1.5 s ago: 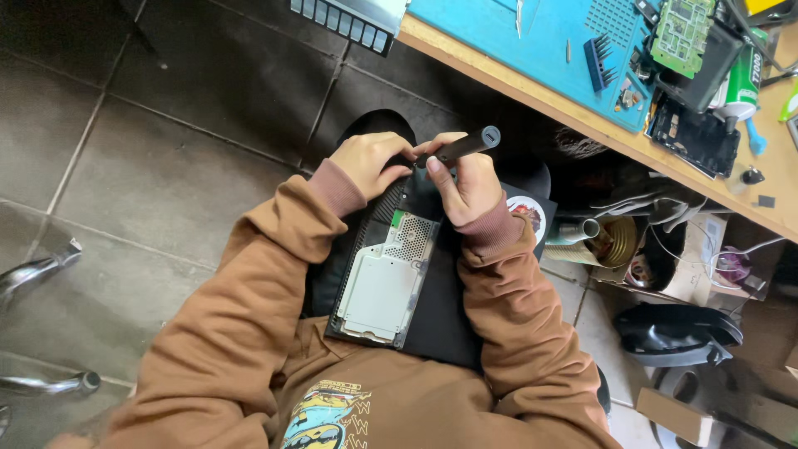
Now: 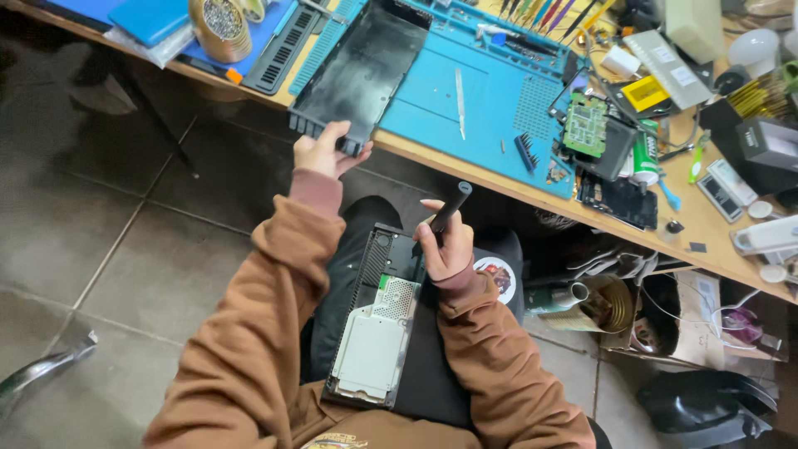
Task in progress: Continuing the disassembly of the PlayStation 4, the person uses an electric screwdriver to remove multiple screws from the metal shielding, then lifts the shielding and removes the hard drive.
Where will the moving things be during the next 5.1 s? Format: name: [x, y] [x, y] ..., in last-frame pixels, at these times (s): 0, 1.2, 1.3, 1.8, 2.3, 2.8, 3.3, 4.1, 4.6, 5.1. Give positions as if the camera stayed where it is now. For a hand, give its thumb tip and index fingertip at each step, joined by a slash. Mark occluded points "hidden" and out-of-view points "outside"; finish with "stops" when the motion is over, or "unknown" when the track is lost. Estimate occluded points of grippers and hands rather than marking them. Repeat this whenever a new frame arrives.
black plastic console cover panel: [362, 72] [305, 237] [305, 242] [290, 268] [365, 296] [357, 293] [364, 301] [265, 275] [284, 270] [364, 58]
dark electric screwdriver: [445, 215] [440, 270] [421, 287] [449, 256] [472, 250] [457, 255] [457, 256] [439, 272] [430, 273] [438, 270]
left hand: [356, 123]/[345, 142] [172, 260]/[242, 247] [196, 264]/[255, 246] [267, 253]/[271, 234] [354, 284]/[342, 255] [343, 281]/[338, 264] [342, 283]/[341, 279] [275, 255]/[320, 246] [246, 210]/[336, 207] [381, 13]/[361, 3]
right hand: [425, 231]/[425, 209] [414, 280]/[416, 289] [389, 305]/[398, 320] [419, 277]/[418, 252] [457, 263]/[453, 253] [448, 269]/[446, 260] [449, 271]/[447, 261] [431, 286]/[432, 273] [430, 290]/[429, 276] [438, 286]/[435, 276]

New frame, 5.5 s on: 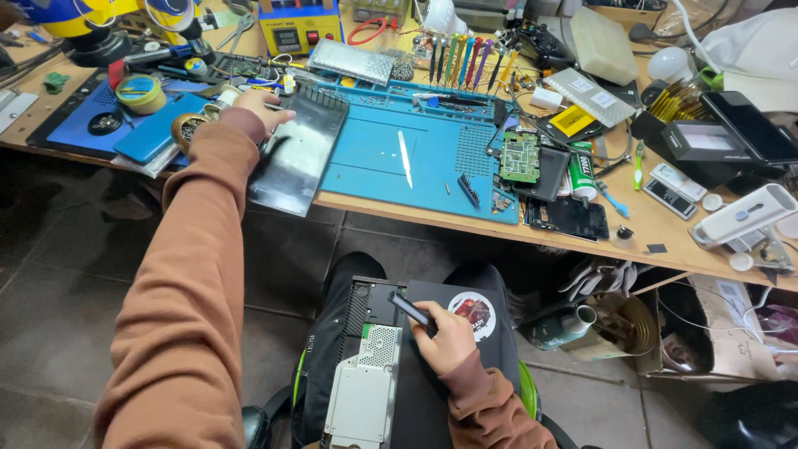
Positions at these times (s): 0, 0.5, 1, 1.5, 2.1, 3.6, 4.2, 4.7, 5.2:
black PlayStation 4 console: [414, 372] [414, 372] [414, 372] [414, 372] [414, 372] [414, 372] [414, 372] [409, 373] [394, 374]
dark electric screwdriver: [413, 313] [434, 313] [448, 316] [445, 314] [447, 312] [472, 185] [471, 178] stops
black screwdriver bit holder: [469, 191] [469, 191] [476, 193] [492, 199] stops
silver tweezers: [405, 158] [405, 158] [405, 158] [405, 158] [405, 158] [398, 137] hidden hidden hidden
left hand: [303, 116]/[286, 105] [426, 165]/[417, 173] [467, 187]/[480, 201] [479, 205]/[511, 192] [467, 195]/[445, 189] [411, 162]/[412, 171] [380, 247]/[360, 258] [358, 396]/[327, 404] [326, 387]/[332, 388]
right hand: [417, 329]/[415, 316] [432, 324]/[430, 313] [446, 323]/[449, 314] [448, 329]/[447, 314] [450, 327]/[450, 314] [471, 170]/[472, 177] [498, 345]/[520, 347] [460, 415]/[477, 394] outside/[475, 409]

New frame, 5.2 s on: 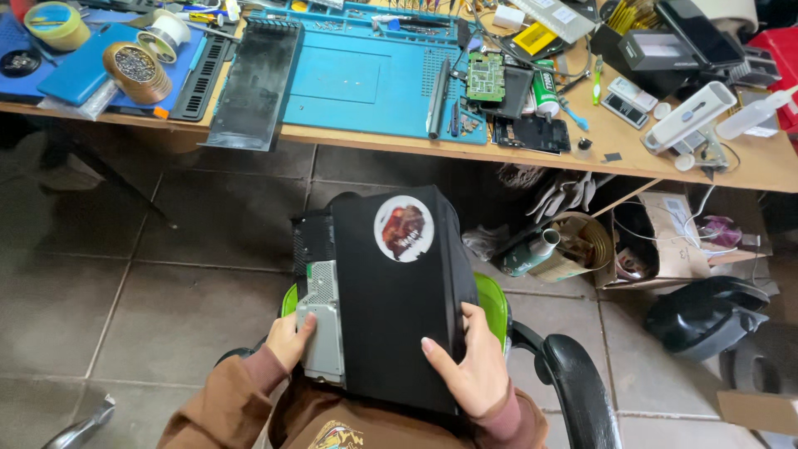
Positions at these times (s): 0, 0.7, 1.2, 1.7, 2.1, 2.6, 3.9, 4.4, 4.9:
black PlayStation 4 console: [380, 297] [392, 316] [387, 311] [346, 273] [339, 118] [333, 79] [344, 80] [346, 81] [340, 84]
black plastic console cover panel: [256, 85] [256, 85] [256, 85] [256, 85] hidden hidden [234, 102] [208, 80] [214, 68]
left hand: [316, 319]/[321, 323] [297, 349]/[308, 333] [295, 320]/[298, 342] [224, 337]/[237, 287] [249, 146]/[252, 130] [260, 91]/[266, 83] [212, 156]/[225, 157] [185, 141]/[195, 146] [202, 120]/[198, 126]
right hand: [427, 350]/[458, 314] [481, 324]/[469, 286] [468, 292]/[458, 299] [454, 269]/[434, 227] [433, 136]/[430, 124] [410, 146]/[413, 129] [428, 115]/[424, 114] [428, 120]/[424, 117] [401, 128]/[416, 108]

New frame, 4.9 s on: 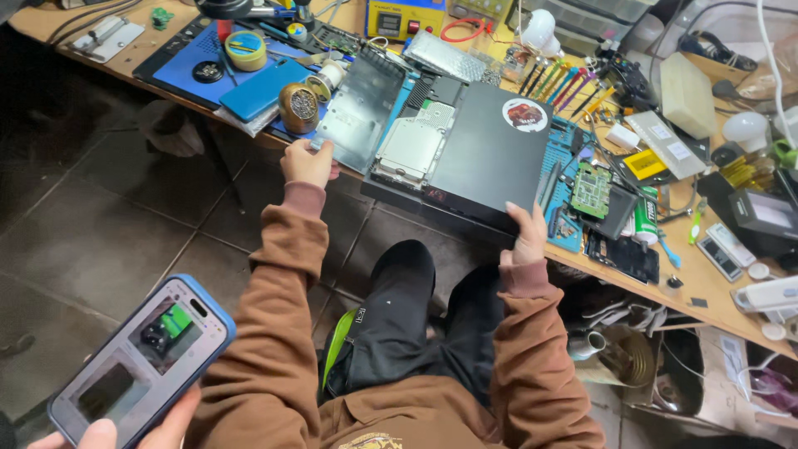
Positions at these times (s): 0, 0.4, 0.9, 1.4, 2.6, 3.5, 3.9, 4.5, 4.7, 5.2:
left hand: [338, 150]/[329, 152] [348, 150]/[318, 150] [342, 147]/[328, 152] [377, 215]/[376, 218] [484, 392]/[498, 392] [474, 406]/[484, 397] [472, 413]/[482, 400] [490, 448]/[505, 422] outside/[504, 429] outside/[494, 423]
right hand: [509, 208]/[525, 192] [480, 223]/[520, 191] [478, 228]/[531, 202] [498, 272]/[514, 255] [423, 379]/[421, 382] [413, 390]/[417, 384] [413, 386]/[418, 379] [419, 383]/[418, 384] stops

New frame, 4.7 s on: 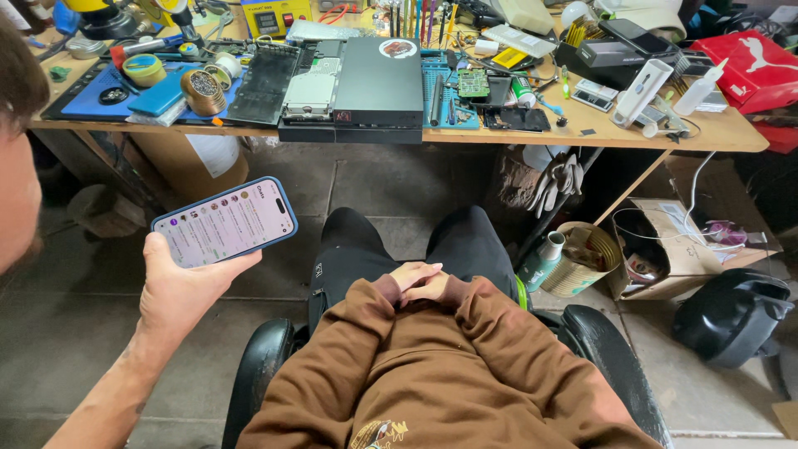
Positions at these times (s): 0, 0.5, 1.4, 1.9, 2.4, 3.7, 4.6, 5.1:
left hand: [461, 307]/[467, 284] [465, 303]/[459, 287] [457, 301]/[458, 288] [445, 302]/[446, 290] [467, 304]/[468, 285] [465, 308]/[467, 282] [463, 318]/[467, 284] [462, 299]/[467, 278]

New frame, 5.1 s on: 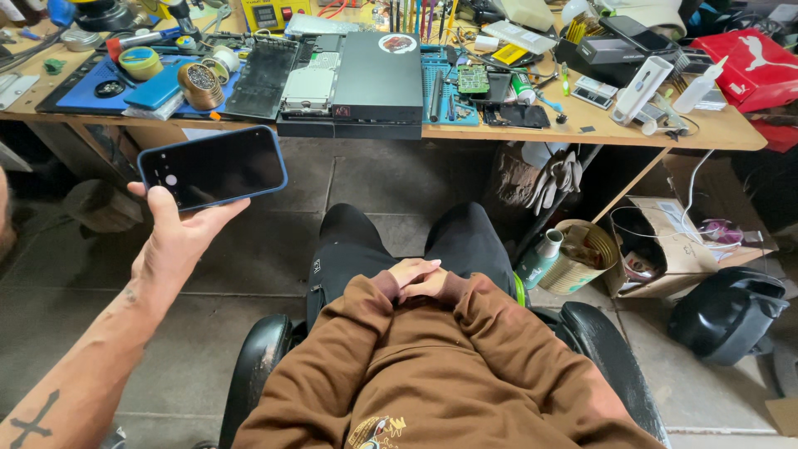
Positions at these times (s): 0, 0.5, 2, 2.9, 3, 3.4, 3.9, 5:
left hand: [461, 296]/[466, 274] [474, 261]/[468, 273] [471, 313]/[468, 276] [462, 293]/[457, 257] [466, 295]/[462, 265] [472, 275]/[470, 277] [460, 327]/[468, 278] [460, 328]/[467, 281]

